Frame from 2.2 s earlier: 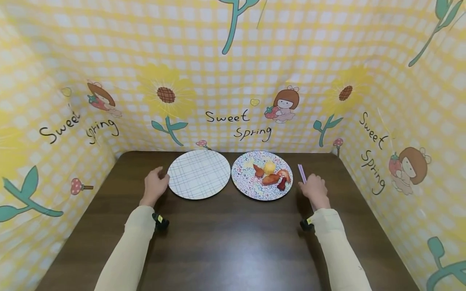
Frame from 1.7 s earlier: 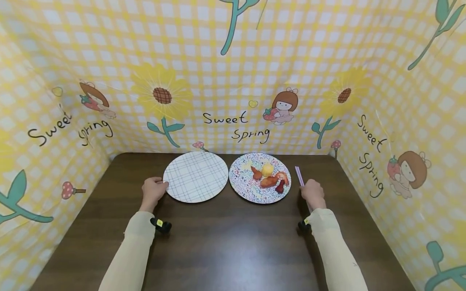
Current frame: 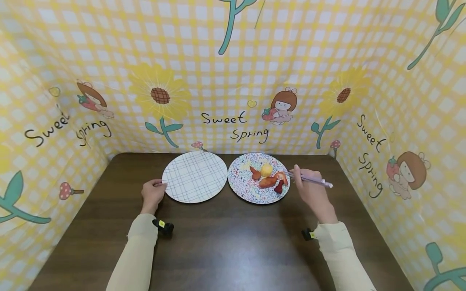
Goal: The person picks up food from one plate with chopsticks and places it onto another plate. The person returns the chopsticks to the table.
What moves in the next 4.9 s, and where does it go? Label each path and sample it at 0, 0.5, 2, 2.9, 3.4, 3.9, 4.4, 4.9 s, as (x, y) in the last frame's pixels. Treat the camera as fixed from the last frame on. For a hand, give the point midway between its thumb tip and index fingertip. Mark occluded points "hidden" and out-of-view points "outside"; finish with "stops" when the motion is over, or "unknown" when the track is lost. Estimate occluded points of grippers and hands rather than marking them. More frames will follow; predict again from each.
pair of lilac chopsticks: (307, 179) (309, 184) (293, 186) (280, 176) (276, 182) (270, 184) (272, 187) (272, 187)
right hand: (284, 170) (285, 178) (265, 178) (258, 173) (256, 179) (253, 182) (254, 183) (256, 185)

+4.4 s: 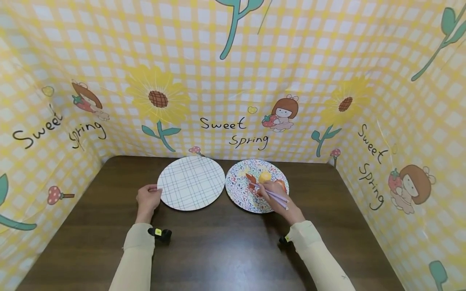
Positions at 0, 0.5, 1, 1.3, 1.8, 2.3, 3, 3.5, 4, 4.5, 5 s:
pair of lilac chopsticks: (271, 195) (271, 196) (270, 196) (269, 195) (267, 195) (259, 194) (256, 193) (250, 192) (242, 194) (237, 195) (236, 195)
small brown chicken drumstick: (252, 181) (253, 183) (252, 182) (250, 180) (245, 179) (238, 178) (233, 177) (227, 178) (219, 181) (216, 184) (215, 186)
right hand: (253, 190) (255, 193) (253, 193) (251, 191) (247, 190) (240, 189) (235, 188) (230, 188) (221, 190) (219, 192) (219, 194)

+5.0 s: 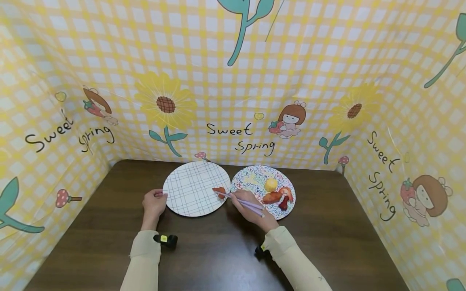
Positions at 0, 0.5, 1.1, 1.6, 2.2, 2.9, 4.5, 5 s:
pair of lilac chopsticks: (241, 201) (240, 201) (237, 200) (237, 199) (238, 198) (266, 194) (286, 191) (285, 192)
right hand: (224, 199) (222, 199) (220, 198) (221, 198) (219, 197) (244, 188) (272, 193) unknown

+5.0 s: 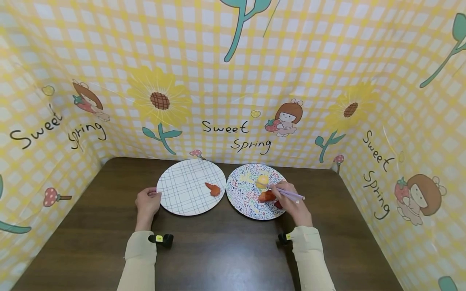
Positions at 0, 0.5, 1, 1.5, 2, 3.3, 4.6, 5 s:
pair of lilac chopsticks: (281, 191) (281, 192) (279, 193) (278, 194) (278, 193) (275, 195) stops

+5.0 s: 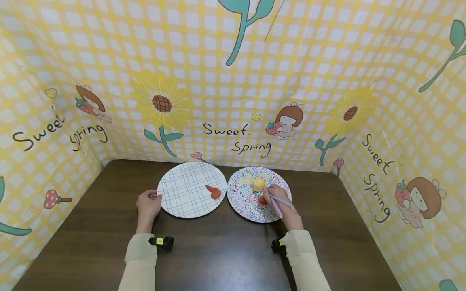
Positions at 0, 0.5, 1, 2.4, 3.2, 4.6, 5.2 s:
pair of lilac chopsticks: (274, 199) (271, 200) (269, 201) (254, 203) (237, 205) (223, 207) (224, 208)
round yellow bun: (258, 184) (254, 180) (251, 178) (234, 182) (217, 185) (203, 194) (203, 195)
right hand: (255, 194) (253, 193) (249, 189) (234, 193) (218, 197) (203, 204) (203, 203)

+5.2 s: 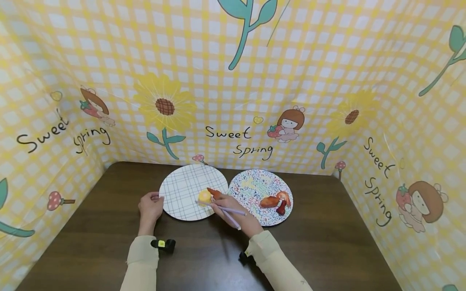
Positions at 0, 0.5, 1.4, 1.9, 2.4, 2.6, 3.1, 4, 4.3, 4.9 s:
pair of lilac chopsticks: (226, 211) (231, 212) (283, 201) (281, 203) (288, 200) (285, 203) (289, 202) (284, 202) (282, 204) (279, 204)
oblong brown chicken wing: (269, 202) (269, 202) (269, 202) (267, 199) (268, 200) (270, 197) (266, 195) (264, 192) stops
right hand: (204, 205) (209, 207) (258, 201) (259, 198) (270, 202) (267, 203) (270, 200) (263, 197) stops

